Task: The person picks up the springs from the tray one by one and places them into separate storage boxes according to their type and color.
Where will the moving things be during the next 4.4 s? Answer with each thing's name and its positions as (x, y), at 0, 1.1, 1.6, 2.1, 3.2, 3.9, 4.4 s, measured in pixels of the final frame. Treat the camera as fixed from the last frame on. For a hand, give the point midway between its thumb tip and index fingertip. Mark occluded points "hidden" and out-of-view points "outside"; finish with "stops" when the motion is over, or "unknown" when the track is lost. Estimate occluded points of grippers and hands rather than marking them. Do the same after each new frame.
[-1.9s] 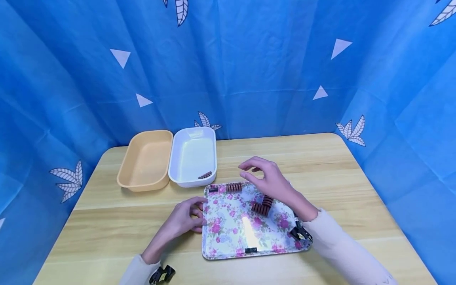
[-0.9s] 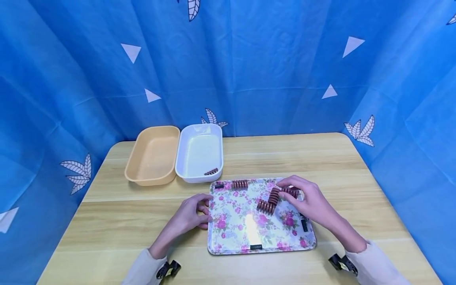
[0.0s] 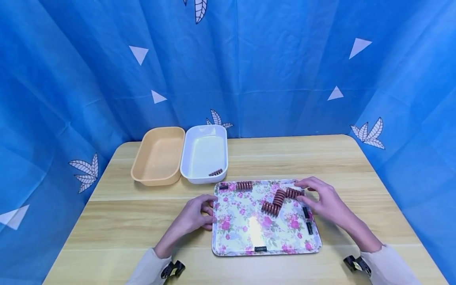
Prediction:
large reddish-brown coil spring: (294, 194) (295, 193) (296, 192) (297, 192) (292, 179) (275, 170) (262, 165)
right hand: (295, 192) (288, 193) (288, 193) (290, 191) (285, 181) (268, 171) (255, 167)

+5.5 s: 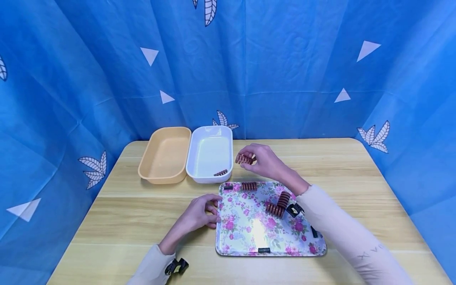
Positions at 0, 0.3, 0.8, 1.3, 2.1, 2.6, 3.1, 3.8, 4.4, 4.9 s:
large reddish-brown coil spring: (244, 159) (237, 159) (226, 156) (219, 158) (211, 167) (214, 170) stops
right hand: (237, 161) (230, 160) (219, 159) (211, 160) (206, 168) (205, 165) (211, 163) (225, 175) (235, 190) (243, 202)

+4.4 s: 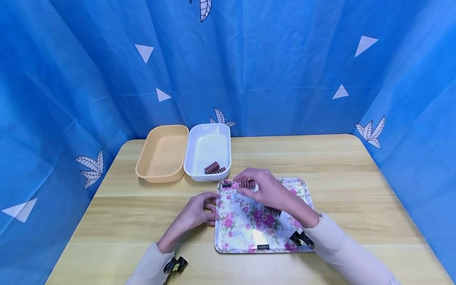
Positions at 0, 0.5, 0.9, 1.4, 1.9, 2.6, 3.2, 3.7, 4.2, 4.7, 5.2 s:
small dark green coil spring: (263, 247) (263, 247) (263, 247) (263, 247) (263, 247) (263, 247) (263, 244) (260, 236) (257, 224) (256, 207) (252, 189)
right hand: (232, 187) (241, 199) (243, 211) (247, 223) (250, 236) (259, 246) (260, 245) (259, 236) (255, 225) (254, 208) (250, 191)

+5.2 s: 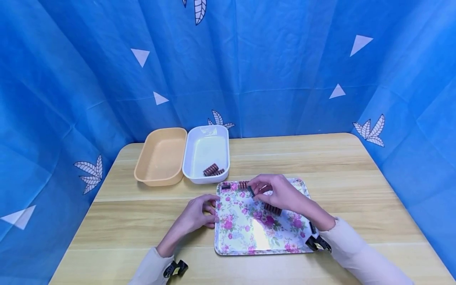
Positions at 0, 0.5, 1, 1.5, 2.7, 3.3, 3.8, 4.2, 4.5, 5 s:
small dark green coil spring: (251, 191) (237, 173) (232, 167) (226, 162) (198, 153) (188, 154) (184, 155) (180, 156) (179, 163) (179, 163)
right hand: (249, 193) (235, 176) (229, 169) (223, 164) (195, 155) (184, 156) (180, 157) (176, 158) (176, 159) (179, 160)

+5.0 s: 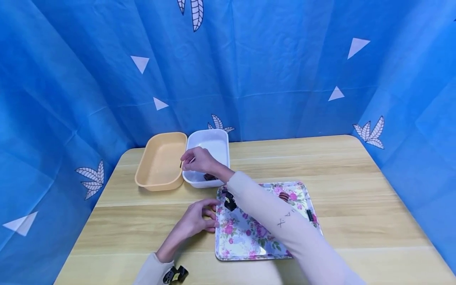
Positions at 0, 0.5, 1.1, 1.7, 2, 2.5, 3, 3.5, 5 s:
right hand: (179, 164) (187, 165) (198, 168) (209, 177) (216, 180) (228, 183) (244, 185) (261, 189) (280, 196)

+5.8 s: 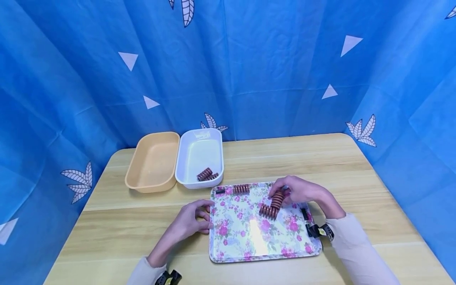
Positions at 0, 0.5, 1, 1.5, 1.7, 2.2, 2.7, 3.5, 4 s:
large reddish-brown coil spring: (278, 199) (278, 201) (277, 200) (279, 195) (280, 194) (279, 190) (275, 187) (269, 181) (262, 177)
right hand: (277, 201) (278, 203) (278, 202) (278, 197) (278, 195) (278, 189) (274, 187) (268, 183) (262, 180)

